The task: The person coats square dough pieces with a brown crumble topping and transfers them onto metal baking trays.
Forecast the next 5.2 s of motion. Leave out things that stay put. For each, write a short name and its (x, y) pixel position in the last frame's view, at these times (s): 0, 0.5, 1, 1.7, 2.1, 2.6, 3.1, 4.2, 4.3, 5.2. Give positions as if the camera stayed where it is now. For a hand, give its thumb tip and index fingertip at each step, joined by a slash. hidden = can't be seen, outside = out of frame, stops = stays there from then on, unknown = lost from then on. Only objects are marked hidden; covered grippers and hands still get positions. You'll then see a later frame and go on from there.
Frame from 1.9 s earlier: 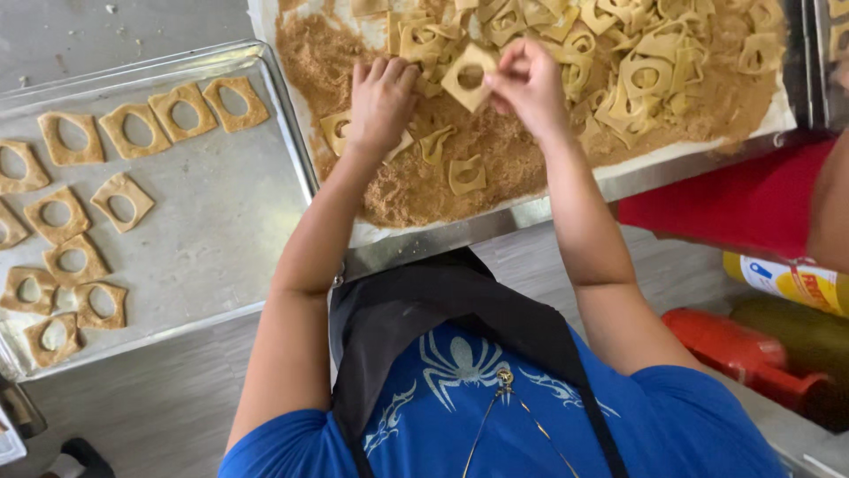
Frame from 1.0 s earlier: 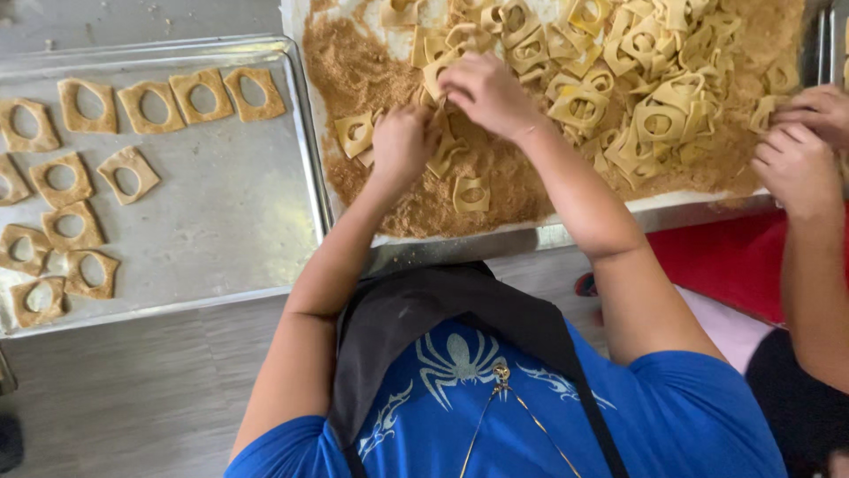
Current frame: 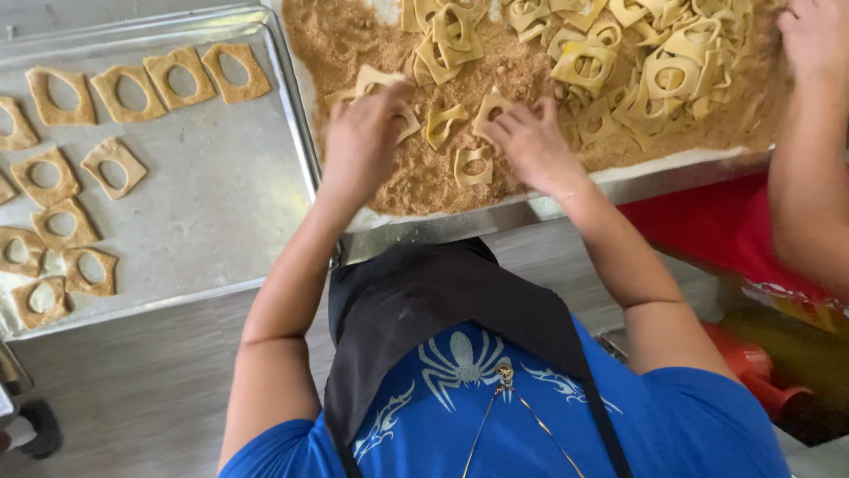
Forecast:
stack of square dough pieces: (494, 117) (459, 112) (494, 112) (484, 145) (501, 75) (487, 31) (522, 49) (474, 46) (454, 55) (509, 103)
stack of square dough pieces: (382, 96) (383, 99) (369, 103) (351, 99) (385, 118) (332, 56) (366, 94) (377, 106) (361, 89) (421, 65)
left hand: (392, 121)/(399, 86) (375, 78)/(377, 58) (373, 126)/(368, 86) (366, 106)/(354, 82) (412, 150)/(412, 119) (345, 68)/(345, 32) (380, 106)/(377, 74) (397, 117)/(390, 93) (377, 92)/(369, 65) (450, 107)/(457, 72)
right hand: (504, 148)/(483, 125) (460, 126)/(456, 113) (495, 138)/(490, 116) (481, 178)/(474, 154) (509, 75)/(508, 60) (474, 38)/(495, 24) (492, 60)/(505, 39) (461, 57)/(465, 38) (439, 73)/(440, 43) (492, 115)/(505, 81)

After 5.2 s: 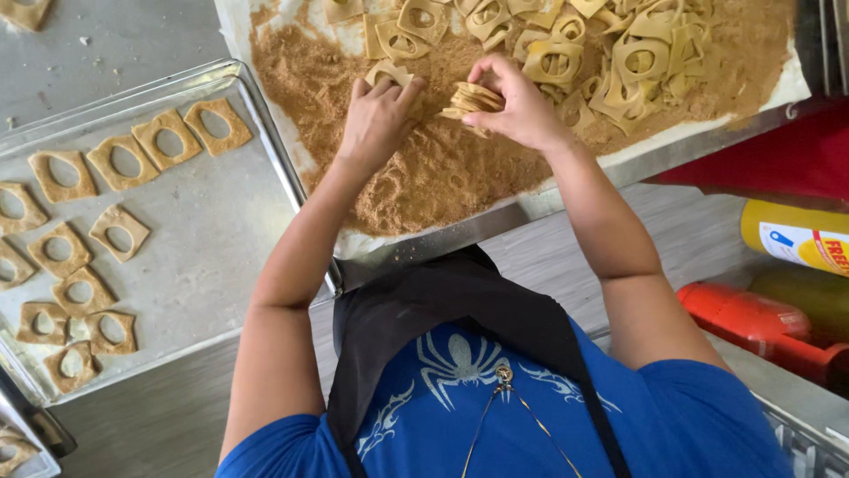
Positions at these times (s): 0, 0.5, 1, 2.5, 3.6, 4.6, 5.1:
stack of square dough pieces: (475, 104) (435, 89) (423, 106) (443, 35) (455, 50) outside (416, 72)
stack of square dough pieces: (386, 80) (366, 105) (387, 116) (356, 13) (348, 96) (303, 3) (355, 33)
left hand: (421, 115)/(422, 81) (393, 114)/(372, 81) (411, 122)/(390, 85) (389, 61)/(390, 18) (355, 113)/(370, 77) (329, 31)/outside (351, 47)/(352, 7)
right hand: (461, 117)/(468, 83) (434, 103)/(440, 70) (420, 113)/(426, 91) (443, 62)/(436, 18) (450, 67)/(445, 30) (441, 26)/outside (415, 89)/(398, 51)

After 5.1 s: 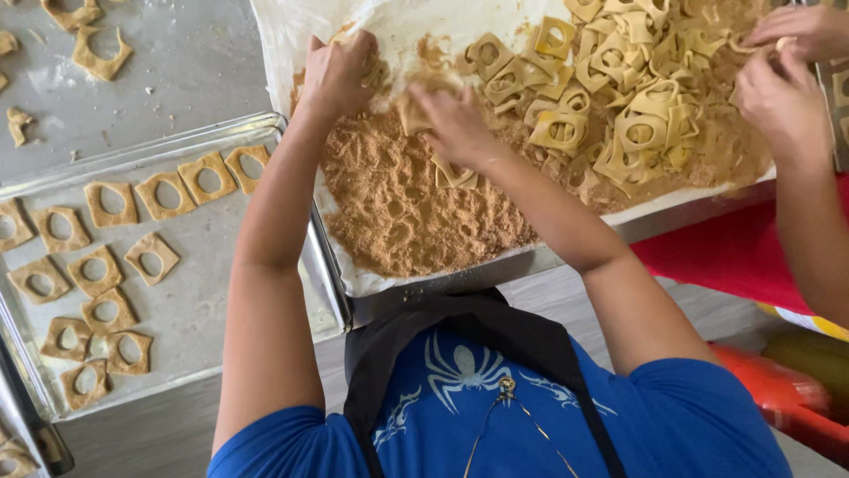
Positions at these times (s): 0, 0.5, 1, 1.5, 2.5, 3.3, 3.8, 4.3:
stack of square dough pieces: (422, 106) (458, 70) (395, 155) (432, 164) (402, 184) (416, 139) (426, 144) (440, 142)
stack of square dough pieces: (370, 73) (360, 124) (349, 181) (352, 171) (335, 204) (400, 223) (403, 216) (325, 247)
left hand: (366, 85)/(369, 51) (352, 121)/(357, 78) (341, 172)/(358, 135) (343, 154)/(349, 140) (329, 207)/(337, 193) (384, 230)/(399, 203) (396, 213)/(399, 196) (330, 261)/(336, 225)
right hand: (420, 121)/(408, 88) (463, 69)/(442, 47) (395, 144)/(382, 131) (421, 165)/(424, 152) (404, 186)/(403, 177) (424, 140)/(428, 132) (425, 140)/(431, 135) (424, 132)/(426, 127)

